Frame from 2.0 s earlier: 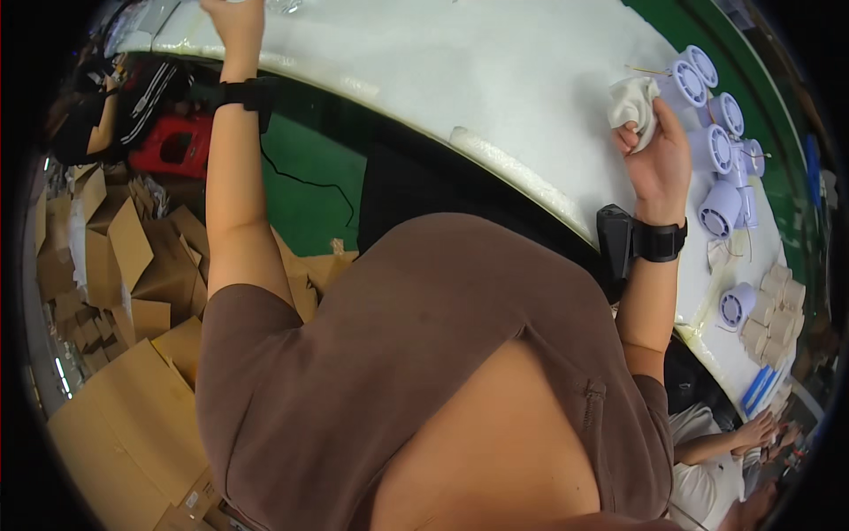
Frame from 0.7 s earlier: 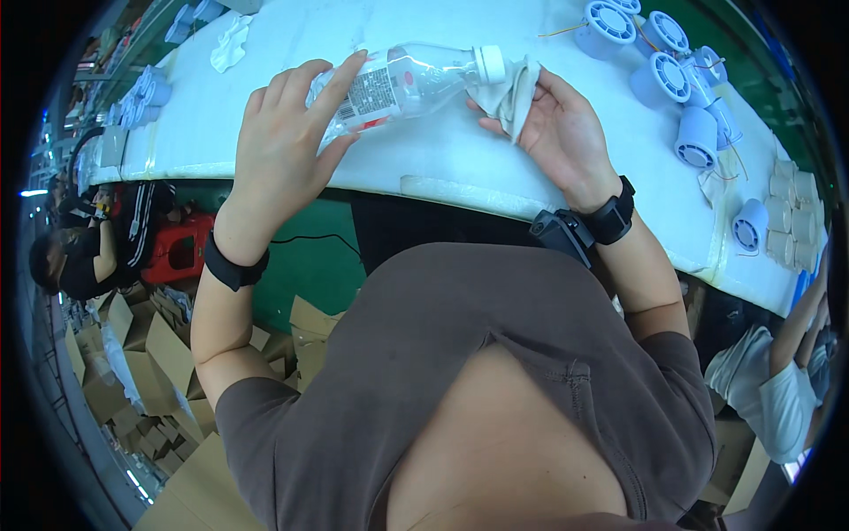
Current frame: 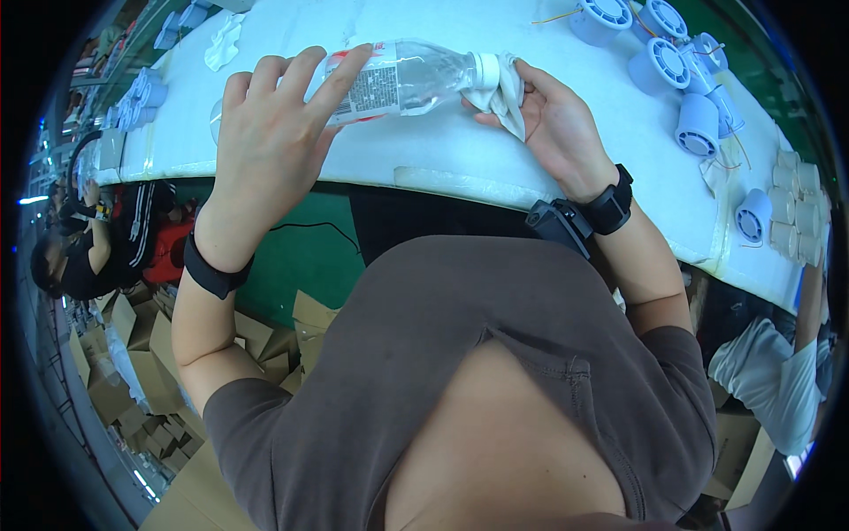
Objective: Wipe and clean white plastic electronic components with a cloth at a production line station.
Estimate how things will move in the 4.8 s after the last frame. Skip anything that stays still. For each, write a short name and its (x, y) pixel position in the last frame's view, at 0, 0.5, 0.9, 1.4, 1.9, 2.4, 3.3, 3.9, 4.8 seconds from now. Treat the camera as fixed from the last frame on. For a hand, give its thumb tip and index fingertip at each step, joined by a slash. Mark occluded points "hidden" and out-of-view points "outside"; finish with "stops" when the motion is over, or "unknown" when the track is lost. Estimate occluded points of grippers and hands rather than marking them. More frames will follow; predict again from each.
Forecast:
white wiping cloth: (501, 96) (501, 89) (495, 90) (529, 111) hidden hidden (513, 111) (611, 99) (626, 104)
clear plastic bottle with red label: (371, 82) (375, 81) (221, 39) hidden hidden hidden (219, 40) stops
white cylindrical plastic component with wire: (600, 20) (600, 20) (600, 20) (600, 20) hidden hidden (603, 14) (552, 113) (524, 106)
left hand: (318, 119)/(371, 49) (324, 122)/(352, 48) (233, 43)/(197, 38) (111, 330)/outside unknown
right hand: (523, 64)/(484, 67) (528, 61)/(484, 62) (526, 63)/(480, 65) (550, 55)/(504, 53) (571, 72)/(536, 59) (552, 49)/(510, 46) (534, 82)/(505, 94) (624, 99)/(614, 70) (633, 88)/(638, 87)

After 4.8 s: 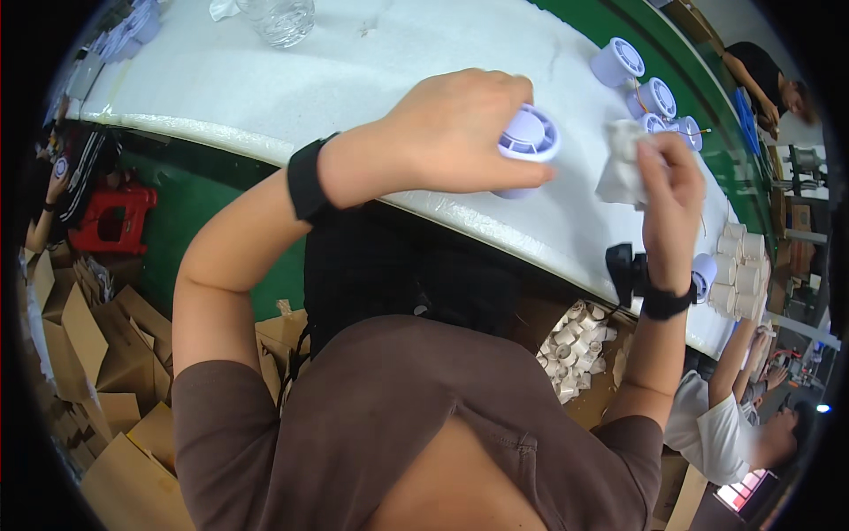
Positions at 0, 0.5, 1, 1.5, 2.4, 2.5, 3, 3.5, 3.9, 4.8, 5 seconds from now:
white wiping cloth: (624, 166) (551, 204) (465, 191) (457, 257) (546, 121) (559, 143) (601, 125) (628, 218) (619, 216) (548, 135) (553, 162)
white cylindrical plastic component with wire: (525, 146) (517, 233) (512, 163) (480, 267) (496, 108) (500, 101) (575, 123) (443, 10) stops
white cylindrical plastic component with wire: (617, 62) (617, 62) (617, 62) (617, 62) (617, 62) (617, 62) (617, 62) (617, 62) (620, 63) (527, 173) (519, 168)
left hand: (530, 162)/(528, 88) (526, 253)/(509, 159) (458, 98)/(526, 141) (500, 160)/(522, 227) (489, 42)/(496, 105) (526, 72)/(505, 79) (595, 152)/(577, 77) (467, 20)/outside (622, 79)/(617, 31) (519, 208)/(547, 87) (516, 206)/(543, 80)
right hand: (635, 154)/(638, 154) (563, 172)/(506, 208) (481, 212)/(499, 126) (513, 297)/(495, 245) (570, 127)/(550, 91) (550, 144)/(532, 113) (598, 145)/(570, 124) (647, 211)/(627, 194) (642, 216)/(621, 192) (553, 161)/(558, 158) (554, 184)/(565, 185)

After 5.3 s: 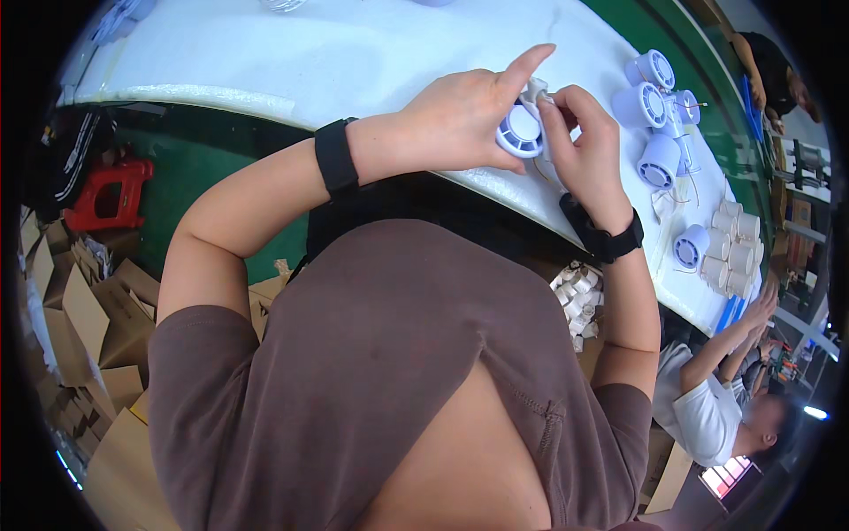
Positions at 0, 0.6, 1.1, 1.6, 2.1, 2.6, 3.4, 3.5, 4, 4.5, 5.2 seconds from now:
white wiping cloth: (537, 96) (474, 57) (506, 138) (543, 57) (578, 74) (523, 103) (604, 160) (621, 163) (675, 244) (611, 147) (648, 191)
white cylindrical plastic component with wire: (523, 129) (497, 78) (494, 48) (507, 77) (524, 77) (492, 49) (408, 20) (401, 18) stops
white cylindrical plastic component with wire: (639, 105) (639, 105) (639, 105) (639, 105) (639, 105) (639, 105) (639, 105) (639, 105) (632, 130) (578, 160) (578, 139)
left hand: (516, 159)/(548, 59) (479, 30)/(494, 101) (459, 19)/(471, 33) (478, 14)/(519, 65) (510, 16)/(521, 74) (521, 63)/(477, 29) (493, 38)/outside (590, 131)/(605, 61) (621, 161)/(633, 113) (559, 187)/(586, 115) (590, 162)/(575, 120)
right hand: (543, 109)/(549, 111) (502, 95)/(481, 65) (598, 101)/(579, 81) (560, 76)/(542, 44) (587, 85)/(588, 45) (602, 91)/(598, 67) (639, 156)/(608, 139) (653, 172)/(627, 152) (692, 258)/(689, 230) (590, 157)/(595, 150) (659, 177)/(655, 169)

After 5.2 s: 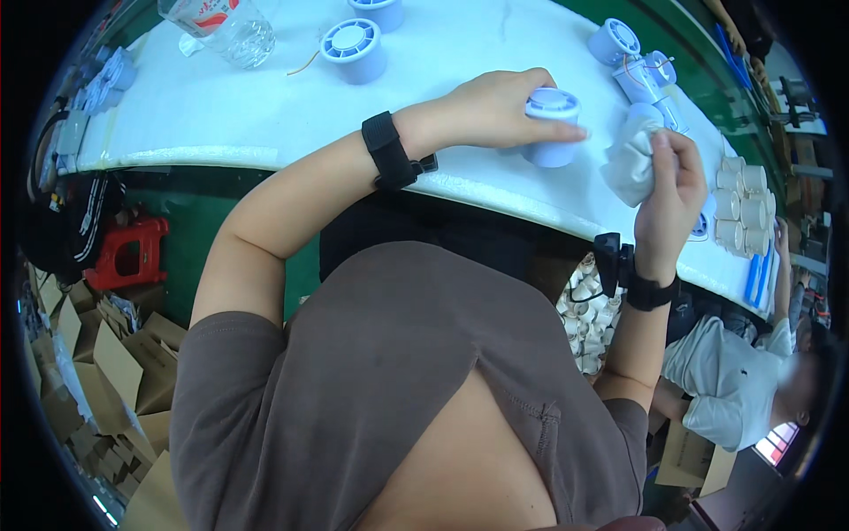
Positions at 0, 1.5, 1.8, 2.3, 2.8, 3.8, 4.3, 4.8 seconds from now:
white wiping cloth: (633, 162) (608, 144) (602, 69) (566, 86) (570, 75) (608, 154) (617, 99) (632, 185)
white cylindrical plastic component with wire: (552, 126) (555, 74) (561, 91) (546, 84) (543, 89) (565, 96) (592, 128) (516, 57)
left hand: (568, 146)/(547, 107) (534, 36)/(539, 63) (550, 52)/(547, 75) (546, 38)/(560, 85) (543, 23)/(577, 81) (560, 74)/(548, 61) (589, 93)/(579, 52) (542, 28)/outside
right hand: (640, 144)/(635, 137) (625, 122)/(611, 97) (640, 63)/(635, 32) (603, 78)/(603, 64) (605, 109)/(596, 77) (606, 138)/(592, 112) (610, 120)/(582, 92) (644, 184)/(622, 175)

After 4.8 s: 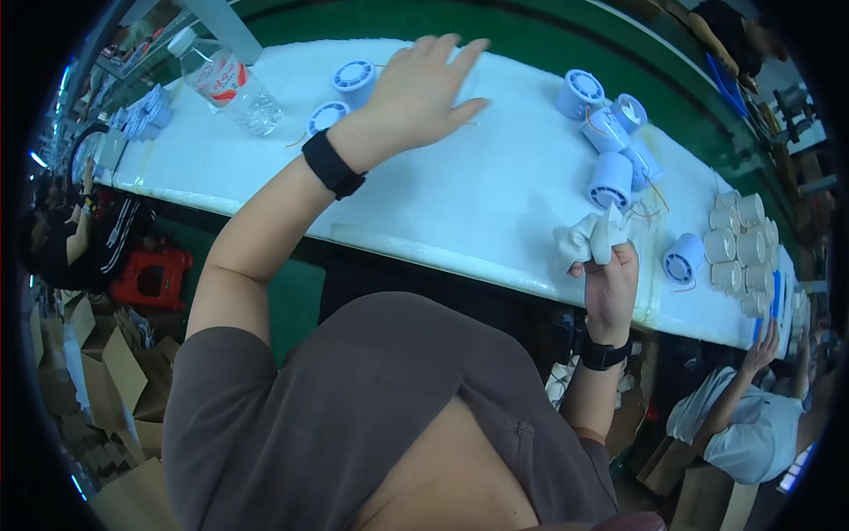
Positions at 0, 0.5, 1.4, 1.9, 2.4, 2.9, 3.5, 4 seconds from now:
white wiping cloth: (592, 239) (631, 300) (563, 202) (634, 195) (551, 174) (437, 158) (507, 250) (571, 119)
white cylindrical plastic component with wire: (455, 128) (431, 98) stops
white cylindrical plastic component with wire: (610, 182) (622, 198) (553, 219) (542, 192) (457, 195) (451, 170) (422, 139) (418, 115)
left hand: (486, 95)/(476, 51) (626, 220)/(624, 175) (541, 243)/(549, 196) (552, 220)/(556, 173) (473, 173)/(477, 146) (448, 122)/(468, 176) (439, 144)/(454, 85) (433, 135)/(413, 94)
right hand: (603, 237)/(582, 230) (654, 309)/(645, 285) (570, 201)/(579, 205) (653, 196)/(647, 202) (537, 165)/(505, 154) (491, 164)/(448, 131) (523, 204)/(504, 227) (593, 106)/(577, 109)

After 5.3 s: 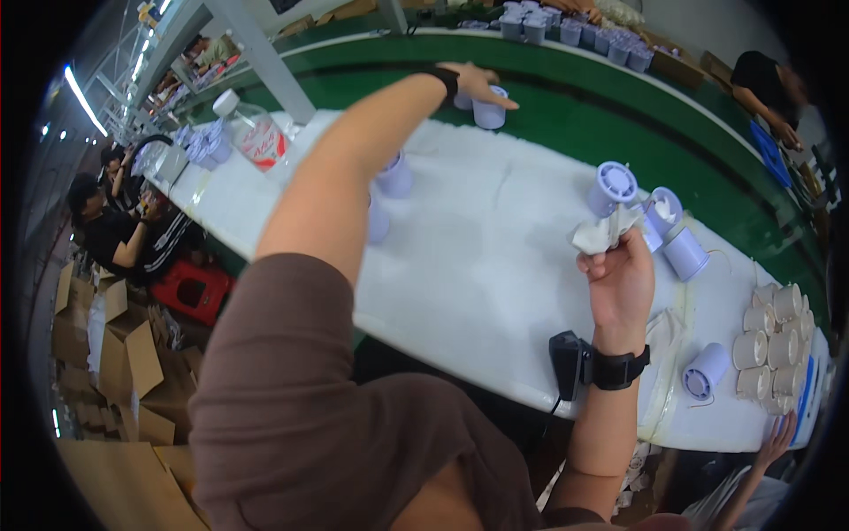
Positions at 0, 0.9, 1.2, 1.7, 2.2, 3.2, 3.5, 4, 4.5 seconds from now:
white wiping cloth: (606, 231) (597, 230) (595, 230) (603, 239) (612, 226) hidden hidden hidden (629, 220)
white cylindrical plastic component with wire: (394, 174) (394, 174) (401, 162) (477, 72) (453, 108) (381, 112) (362, 114) stops
white cylindrical plastic component with wire: (375, 219) (375, 219) (378, 197) (456, 106) hidden hidden (338, 116) stops
white cylindrical plastic component with wire: (490, 108) (447, 112) (447, 112) (447, 112) (447, 112) (447, 112) (447, 112) (447, 112) hidden
white cylindrical plastic component with wire: (464, 97) (425, 98) (425, 98) (425, 98) (425, 98) (425, 98) (425, 98) (425, 98) hidden
left hand: (511, 111)/(492, 77) (411, 178)/(406, 130) (411, 165)/(407, 133) (489, 69)/(477, 46) (508, 61)/(511, 40) (316, 123)/(396, 80) (376, 76)/(466, 54) (424, 5)/(560, 9) (617, 184)/(613, 130)
right hand: (627, 224)/(611, 224) (621, 221)/(605, 223) (622, 223)/(606, 224) (625, 232)/(608, 227) (630, 220)/(613, 212) (644, 225)/(628, 227) (636, 216)/(624, 221) (647, 211)/(634, 215) (654, 223)/(637, 215)

